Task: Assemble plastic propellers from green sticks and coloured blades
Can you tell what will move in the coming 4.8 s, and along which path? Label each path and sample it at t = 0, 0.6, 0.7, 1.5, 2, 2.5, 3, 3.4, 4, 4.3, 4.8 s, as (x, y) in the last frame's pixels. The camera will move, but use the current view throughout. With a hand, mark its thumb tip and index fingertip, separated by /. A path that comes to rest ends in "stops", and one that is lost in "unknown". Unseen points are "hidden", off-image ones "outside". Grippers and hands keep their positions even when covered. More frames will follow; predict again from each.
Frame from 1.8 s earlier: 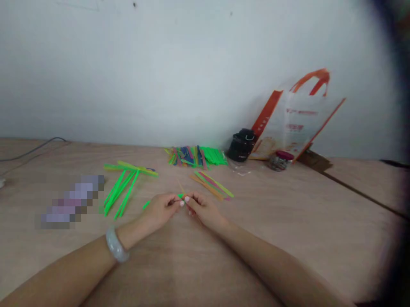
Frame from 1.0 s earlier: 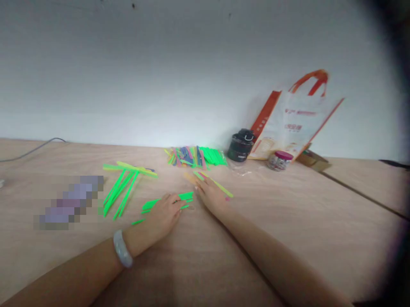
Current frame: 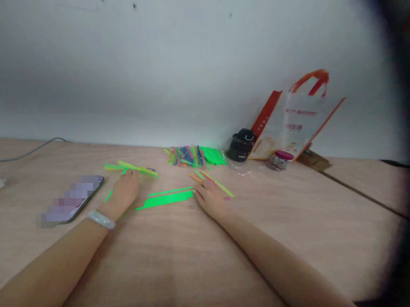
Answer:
yellow propeller blade: (138, 168) (187, 186) (192, 192) (183, 192) (205, 172) hidden hidden hidden hidden hidden hidden
green plastic stick: (133, 177) (174, 190) (178, 196) (163, 206) (167, 208) hidden hidden hidden hidden hidden hidden
green propeller blade: hidden (143, 174) (143, 174) (143, 174) (143, 174) (143, 174) (143, 174) (144, 174) (185, 193) (184, 195) (184, 196)
green plastic stick: hidden (129, 198) (129, 198) (129, 198) (129, 198) (129, 198) (129, 198) (134, 185) (176, 205) (175, 208) (174, 208)
left hand: (139, 179)/(137, 176) (170, 193)/(176, 187) (174, 198)/(180, 193) (179, 202)/(179, 204) (182, 203)/(181, 210) (172, 204)/(176, 189) (173, 201)/(176, 193) (139, 180)/(138, 177) (179, 206)/(184, 201) (180, 208)/(181, 207) (180, 206)/(180, 208)
right hand: (195, 190)/(194, 191) (195, 185)/(189, 193) (192, 187)/(188, 197) (184, 197)/(184, 204) (206, 176)/(203, 182) (201, 187)/(199, 189) (197, 190)/(197, 193) (195, 193)/(192, 194) (186, 195)/(188, 206) (183, 199)/(184, 206) (183, 199)/(186, 206)

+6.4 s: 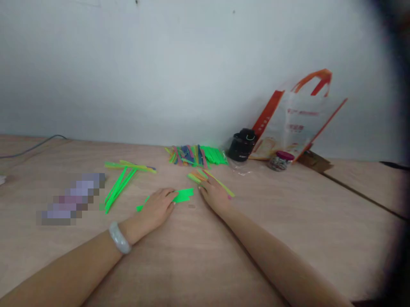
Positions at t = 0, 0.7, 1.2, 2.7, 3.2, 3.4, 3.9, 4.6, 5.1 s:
green propeller blade: (118, 165) (119, 166) hidden (186, 196) (203, 188) hidden hidden hidden hidden
green plastic stick: (115, 186) (123, 173) hidden (170, 206) (169, 212) hidden hidden hidden hidden
yellow propeller blade: (138, 166) (138, 166) (138, 166) (138, 166) (138, 166) (138, 166) (138, 166) (176, 173) (189, 197)
green plastic stick: hidden hidden hidden hidden hidden hidden hidden (165, 179) (164, 205)
left hand: (173, 202)/(179, 194) (132, 177)/(129, 172) (136, 178)/(139, 171) (180, 200)/(178, 204) (183, 209)/(187, 205) (178, 206)/(179, 206) (159, 183)/(159, 179) (160, 182)/(165, 178) (181, 204)/(183, 202)
right hand: (201, 186)/(199, 186) (197, 189)/(197, 189) (198, 189)/(198, 191) (187, 196)/(188, 204) (205, 182)/(203, 182) (204, 185)/(202, 185) (196, 191)/(194, 193) (198, 183)/(194, 190) (186, 197)/(186, 200)

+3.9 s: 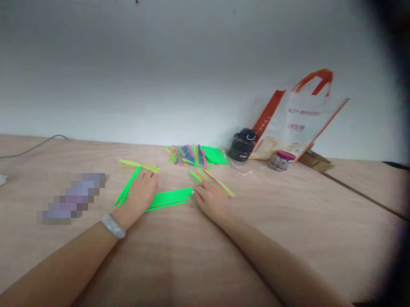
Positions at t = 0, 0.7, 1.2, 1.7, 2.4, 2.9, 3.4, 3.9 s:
yellow propeller blade: (140, 165) (176, 174) (188, 197) (186, 201) (186, 194) (205, 182) hidden hidden
green plastic stick: hidden (164, 179) (163, 206) (162, 208) (161, 207) (161, 215) (165, 208) (165, 208)
left hand: (159, 184)/(159, 179) (160, 182)/(164, 179) (180, 204)/(182, 202) (180, 203)/(179, 207) (182, 198)/(178, 207) (182, 211)/(189, 207) (168, 191)/(170, 184) (135, 174)/(136, 173)
right hand: (196, 191)/(194, 193) (198, 183)/(194, 191) (185, 198)/(185, 201) (182, 200)/(184, 206) (188, 191)/(187, 196) (207, 182)/(204, 181) (204, 185)/(200, 185) (194, 192)/(191, 195)

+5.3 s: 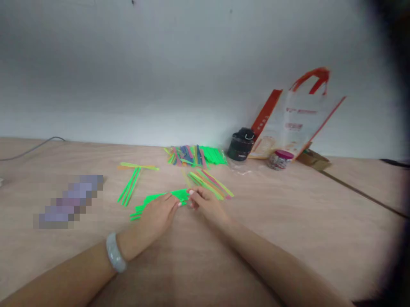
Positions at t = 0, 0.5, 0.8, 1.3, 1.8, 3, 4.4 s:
orange propeller blade: (194, 193) (204, 181) hidden hidden hidden hidden hidden
yellow propeller blade: (140, 166) (140, 166) (140, 166) (147, 167) (194, 190) (206, 173) hidden
green plastic stick: (133, 187) (133, 187) (133, 187) (140, 176) (177, 194) (152, 212) (158, 215)
orange propeller blade: hidden hidden hidden hidden (136, 167) (136, 167) (155, 160)
green plastic stick: hidden hidden hidden hidden (129, 186) (129, 186) (143, 174)
left hand: (178, 204)/(178, 206) (177, 209)/(181, 206) (162, 190)/(164, 186) (137, 178)/(139, 173) (170, 198)/(177, 194) (177, 202)/(180, 204) (144, 176)/(147, 172)
right hand: (188, 193)/(187, 200) (205, 183)/(203, 184) (202, 185)/(200, 186) (195, 190)/(194, 192) (195, 181)/(190, 191) (207, 177)/(204, 179) (197, 185)/(194, 191)

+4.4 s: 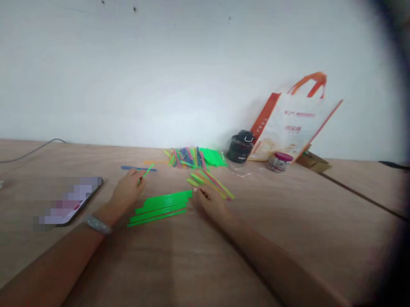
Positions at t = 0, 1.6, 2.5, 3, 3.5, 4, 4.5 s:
orange propeller blade: (154, 163) (204, 180) hidden hidden hidden hidden hidden
green plastic stick: (143, 177) (159, 217) (158, 220) hidden hidden hidden hidden
blue propeller blade: (138, 169) (138, 169) (145, 167) (191, 192) (183, 200) (204, 177) hidden
green plastic stick: (128, 187) (128, 187) (136, 178) (174, 206) (167, 213) (167, 216) (167, 220)
left hand: (143, 179)/(146, 175) (180, 216)/(189, 214) (135, 181)/(140, 177) (176, 208)/(182, 202) (179, 210)/(181, 210) (178, 204)/(178, 210) (177, 218)/(179, 201)
right hand: (195, 188)/(193, 194) (204, 184)/(204, 186) (192, 194)/(190, 198) (192, 191)/(192, 202) (183, 204)/(185, 210) (201, 184)/(198, 190) unknown

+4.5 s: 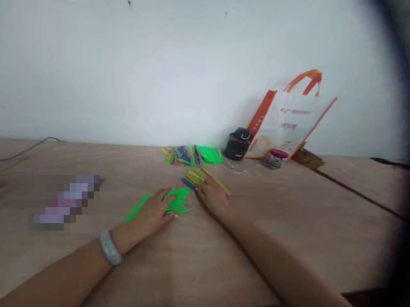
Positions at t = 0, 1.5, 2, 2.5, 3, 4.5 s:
left hand: (175, 213)/(177, 197) (146, 174)/(152, 177) (132, 173)/(140, 177) (173, 219)/(178, 214) (181, 233)/(182, 231) (178, 211)/(180, 208)

